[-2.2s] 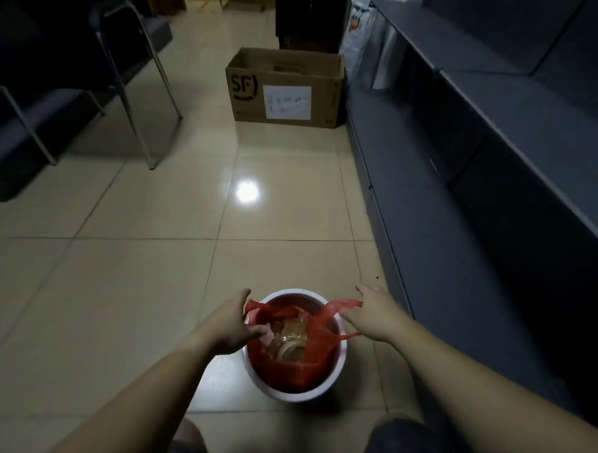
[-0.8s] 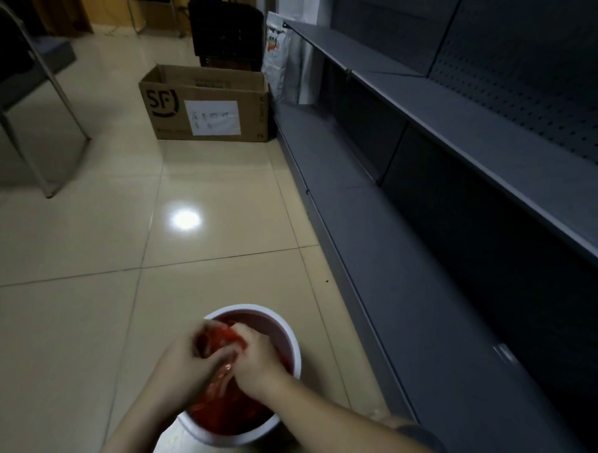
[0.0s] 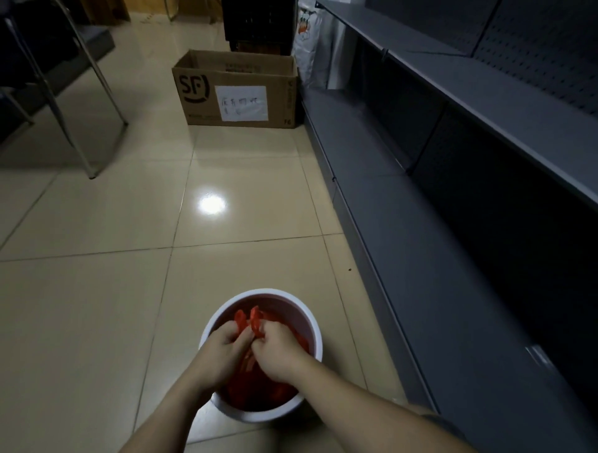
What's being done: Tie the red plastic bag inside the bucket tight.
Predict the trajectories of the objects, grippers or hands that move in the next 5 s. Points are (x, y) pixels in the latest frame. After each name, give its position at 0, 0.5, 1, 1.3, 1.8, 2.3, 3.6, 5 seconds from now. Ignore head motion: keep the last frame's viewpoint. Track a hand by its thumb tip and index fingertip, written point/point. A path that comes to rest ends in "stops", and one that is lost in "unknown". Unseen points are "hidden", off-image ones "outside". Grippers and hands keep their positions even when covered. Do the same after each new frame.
filled red plastic bag: (257, 374) (253, 375) (258, 385) (253, 386) (252, 390) (251, 392) (247, 382) (261, 384)
left hand: (259, 322)/(256, 347) (224, 314)/(239, 330) (250, 334)/(266, 333) (258, 343)/(248, 328) (253, 336)/(247, 352) (252, 341)/(245, 352) (234, 326)/(234, 340) (262, 346)/(257, 341)
right hand: (251, 336)/(240, 326) (252, 323)/(241, 336) (276, 312)/(266, 323) (271, 343)/(258, 341) (260, 344)/(256, 333) (262, 341)/(252, 340) (267, 350)/(261, 357) (259, 331)/(256, 331)

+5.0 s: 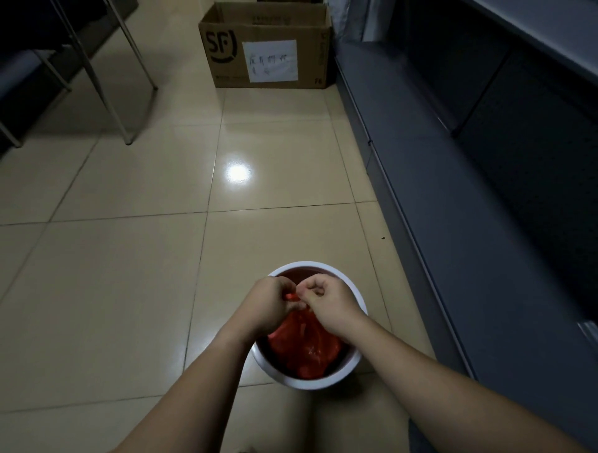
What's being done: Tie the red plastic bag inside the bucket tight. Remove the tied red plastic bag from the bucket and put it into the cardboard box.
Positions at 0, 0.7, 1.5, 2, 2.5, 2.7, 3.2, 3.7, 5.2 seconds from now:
filled red plastic bag: (303, 338) (296, 338) (295, 299) hidden hidden hidden outside outside outside
left hand: (303, 304)/(298, 299) (278, 368)/(269, 290) (294, 361)/(270, 271) unknown
right hand: (300, 290)/(298, 290) (294, 308)/(295, 320) (316, 272)/(307, 276) unknown

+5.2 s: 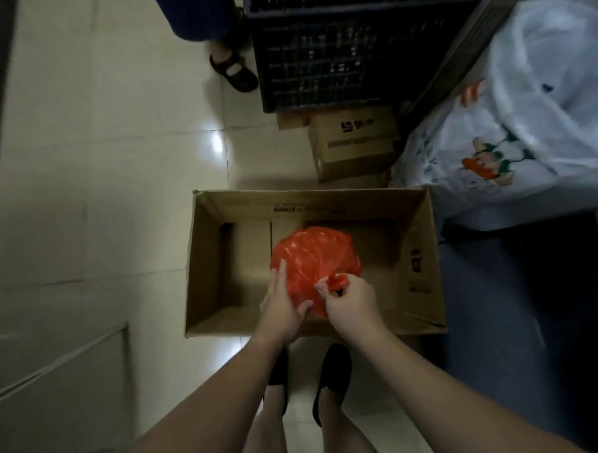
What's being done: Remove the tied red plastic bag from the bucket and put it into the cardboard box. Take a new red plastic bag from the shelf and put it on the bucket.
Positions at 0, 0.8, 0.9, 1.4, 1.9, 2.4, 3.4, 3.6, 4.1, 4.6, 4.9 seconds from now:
filled red plastic bag: (315, 266) (305, 262) (312, 262) (498, 425) hidden hidden hidden hidden hidden hidden hidden
left hand: (315, 300)/(283, 257) (296, 278)/(284, 266) (300, 275)/(288, 265) outside unknown
right hand: (320, 279)/(319, 291) (311, 280)/(311, 275) (317, 284)/(317, 280) outside unknown

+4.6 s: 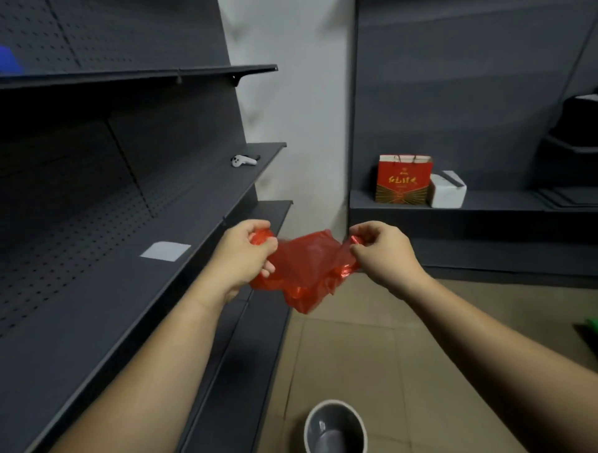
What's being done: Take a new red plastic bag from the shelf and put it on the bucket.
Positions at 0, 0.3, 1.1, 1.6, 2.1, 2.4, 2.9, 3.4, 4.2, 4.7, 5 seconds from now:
empty red plastic bag: (308, 268) (329, 332) (334, 427) (336, 439) (332, 442) (334, 448) (332, 450) (333, 452) outside outside (337, 451)
left hand: (273, 241)/(270, 223) (295, 306)/(294, 291) (306, 408)/(303, 395) (312, 426)/(305, 407) (310, 450)/(319, 442) (303, 445)/(308, 446) outside/(309, 450) outside outside (312, 442)/(314, 428) (312, 427)/(310, 428)
right hand: (356, 244)/(349, 228) (375, 306)/(367, 299) (367, 413)/(363, 408) (359, 429)/(363, 419) outside outside outside outside outside (365, 449)/(365, 441) (365, 435)/(364, 435)

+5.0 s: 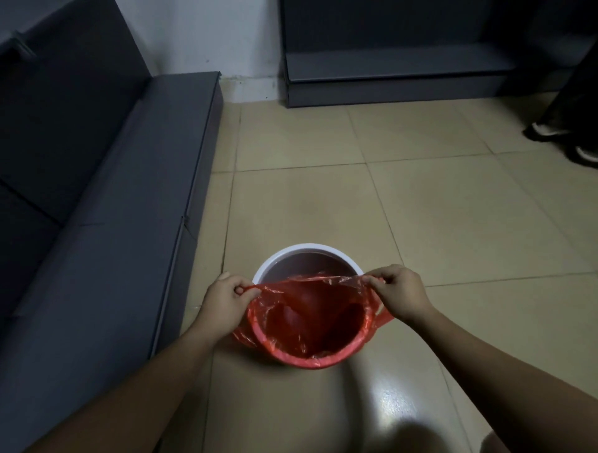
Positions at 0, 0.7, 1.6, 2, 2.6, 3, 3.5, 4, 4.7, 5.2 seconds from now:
empty red plastic bag: (311, 319) (316, 310) stops
left hand: (258, 292)/(254, 294) (267, 277)/(264, 267) (265, 259)/(264, 263) (271, 251)/(271, 256) (262, 274)/(257, 275) (254, 281)/(253, 287) (255, 301)/(250, 311) (264, 340)/(267, 340) (265, 366)/(269, 358) (262, 261)/(256, 257)
right hand: (365, 278)/(362, 278) (364, 254)/(368, 249) (352, 251)/(352, 257) (343, 248)/(348, 258) (355, 267)/(362, 273) (369, 274)/(366, 282) (374, 293)/(382, 310) (368, 329)/(365, 344) (366, 347)/(364, 356) (359, 267)/(364, 262)

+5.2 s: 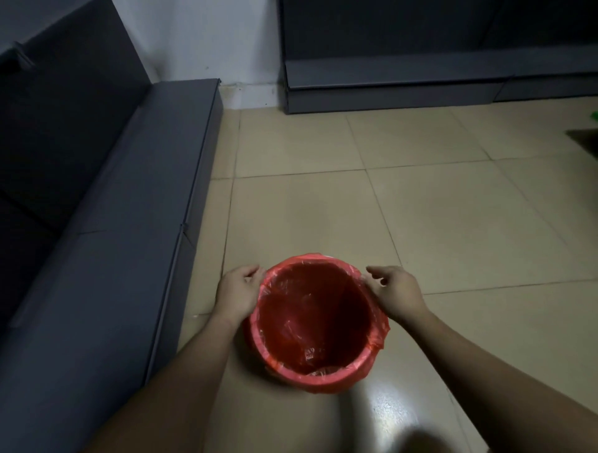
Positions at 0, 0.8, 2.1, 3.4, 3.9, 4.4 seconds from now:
left hand: (263, 271)/(257, 267) (272, 257)/(269, 256) (265, 281)/(266, 281) (244, 328)/(261, 330) (271, 362)/(275, 355) (260, 366)/(272, 359)
right hand: (361, 277)/(366, 272) (363, 260)/(363, 266) (364, 278)/(365, 289) (386, 316)/(383, 328) (368, 364)/(366, 369) (365, 368)/(360, 363)

